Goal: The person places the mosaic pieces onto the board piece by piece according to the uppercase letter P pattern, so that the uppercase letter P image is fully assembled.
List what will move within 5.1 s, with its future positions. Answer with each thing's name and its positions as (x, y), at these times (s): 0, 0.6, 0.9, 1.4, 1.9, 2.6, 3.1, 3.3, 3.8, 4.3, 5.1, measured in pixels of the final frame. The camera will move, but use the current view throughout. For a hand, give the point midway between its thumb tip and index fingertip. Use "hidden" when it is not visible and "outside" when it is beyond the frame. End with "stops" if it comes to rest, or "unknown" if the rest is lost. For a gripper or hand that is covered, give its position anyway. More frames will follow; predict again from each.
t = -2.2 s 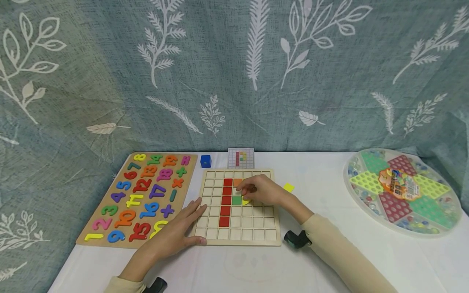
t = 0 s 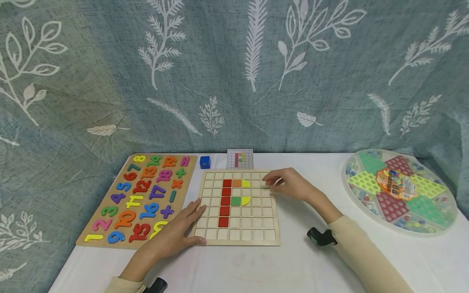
yellow square mosaic tile: hidden (287, 188) (289, 191) (291, 194) (284, 193) (267, 192) (256, 193) (253, 192) (248, 192) stops
right hand: (256, 184) (275, 186) (276, 188) (278, 187) (273, 185) (255, 185) (243, 185) (240, 184) (236, 185) stops

